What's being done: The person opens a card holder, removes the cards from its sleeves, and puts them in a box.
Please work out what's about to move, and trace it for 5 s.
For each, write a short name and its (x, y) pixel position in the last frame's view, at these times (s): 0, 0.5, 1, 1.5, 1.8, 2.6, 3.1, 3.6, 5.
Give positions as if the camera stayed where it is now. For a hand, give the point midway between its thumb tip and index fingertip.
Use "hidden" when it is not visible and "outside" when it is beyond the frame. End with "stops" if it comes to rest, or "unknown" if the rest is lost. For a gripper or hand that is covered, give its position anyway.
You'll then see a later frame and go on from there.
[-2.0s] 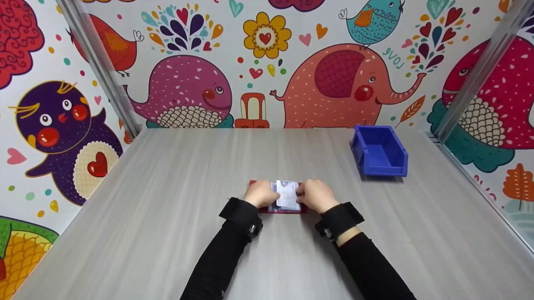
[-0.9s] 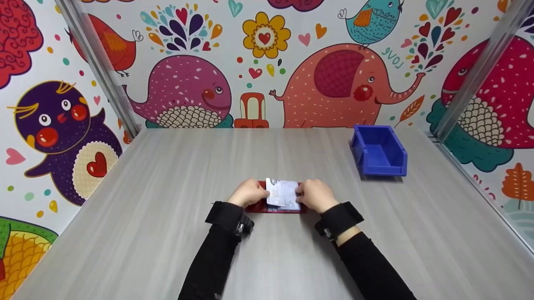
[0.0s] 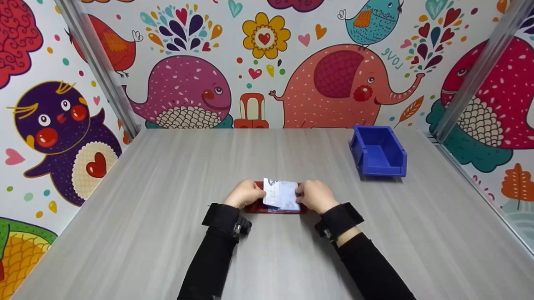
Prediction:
white printed card: (274, 192) (271, 192) (269, 188) (272, 183) (275, 180) (279, 178) (282, 177) (284, 178) (289, 179)
left hand: (259, 200) (257, 200) (256, 197) (259, 193) (263, 191) (267, 189) (268, 189) (273, 190) (277, 190)
right hand: (297, 203) (298, 203) (299, 203) (297, 203) (297, 202) (299, 183) stops

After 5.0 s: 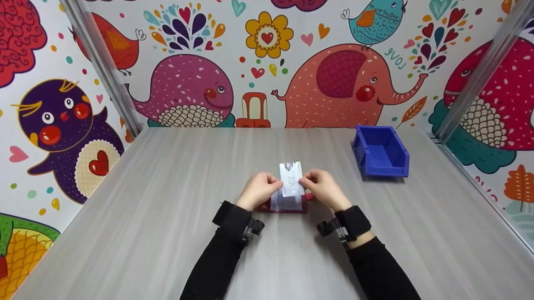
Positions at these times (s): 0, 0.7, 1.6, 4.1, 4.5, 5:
white printed card: (291, 178) (304, 177) (330, 171) (381, 150) (377, 158) (377, 158)
left hand: (279, 189) (256, 186) (252, 195) stops
right hand: (300, 186) (313, 184) (340, 177) (393, 156) (392, 155) (390, 152)

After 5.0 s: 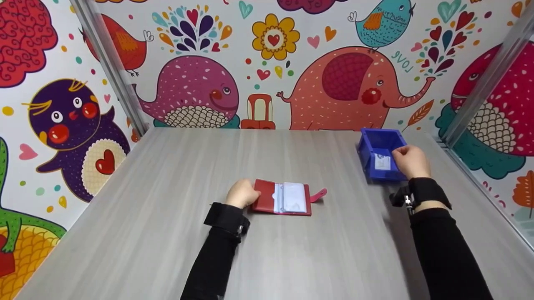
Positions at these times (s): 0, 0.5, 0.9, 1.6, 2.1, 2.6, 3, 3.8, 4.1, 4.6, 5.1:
right hand: (396, 156) (383, 157) (371, 159) (340, 167) (321, 176) (308, 184) (305, 187) (302, 191) (301, 193) (300, 196) (297, 199)

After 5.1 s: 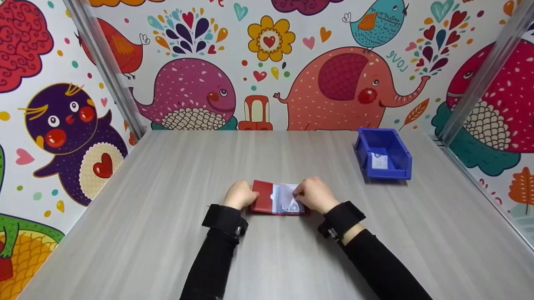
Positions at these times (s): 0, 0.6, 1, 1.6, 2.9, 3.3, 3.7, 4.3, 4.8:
left hand: (253, 199) (252, 197) (258, 187) (281, 190) (286, 203) (284, 203) (283, 202) (272, 200) (263, 199)

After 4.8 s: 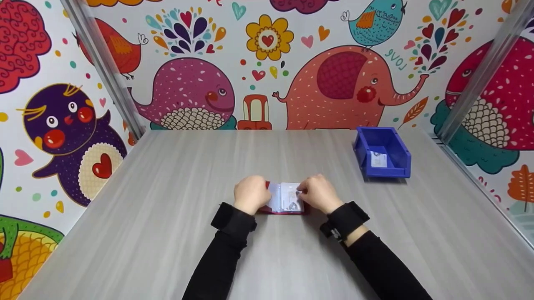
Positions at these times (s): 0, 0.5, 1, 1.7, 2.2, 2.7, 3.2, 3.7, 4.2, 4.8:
left hand: (263, 198) (258, 199) (256, 201) (256, 202) (254, 200) (255, 201) (258, 199) (273, 199) stops

